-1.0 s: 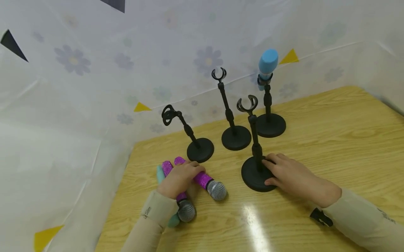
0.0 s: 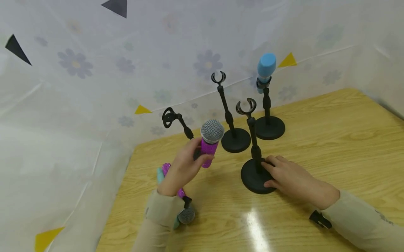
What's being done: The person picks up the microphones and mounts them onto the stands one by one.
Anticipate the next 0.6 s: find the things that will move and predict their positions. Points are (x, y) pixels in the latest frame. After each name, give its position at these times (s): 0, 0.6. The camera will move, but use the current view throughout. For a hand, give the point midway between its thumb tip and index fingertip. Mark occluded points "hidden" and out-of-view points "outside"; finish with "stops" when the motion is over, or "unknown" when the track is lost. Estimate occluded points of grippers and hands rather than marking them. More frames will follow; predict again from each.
purple glitter microphone: (210, 142) (206, 118)
left hand: (213, 148) (215, 120)

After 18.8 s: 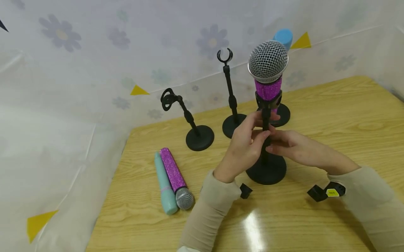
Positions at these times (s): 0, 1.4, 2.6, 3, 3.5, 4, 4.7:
purple glitter microphone: (268, 83) (257, 79) stops
left hand: (274, 121) (269, 119) (269, 120) (270, 119) (270, 119) (273, 128) (269, 140)
right hand: (264, 142) (259, 137) (261, 143) (259, 139) (261, 144) (260, 146) (258, 153)

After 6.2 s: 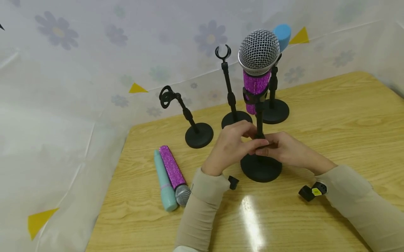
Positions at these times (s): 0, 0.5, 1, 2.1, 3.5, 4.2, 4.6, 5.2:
purple glitter microphone: (256, 78) (259, 75) (258, 76) (259, 75) (257, 78) (274, 69) (296, 60) (325, 44)
black microphone stand: (260, 137) (261, 137) (261, 136) (260, 136) (260, 138) (271, 134) (288, 128) (308, 114)
left hand: (264, 140) (268, 141) (266, 142) (265, 144) (261, 168) (269, 165) (283, 160) (296, 138)
right hand: (255, 150) (256, 150) (259, 150) (258, 151) (263, 161) (271, 159) (284, 153) (300, 141)

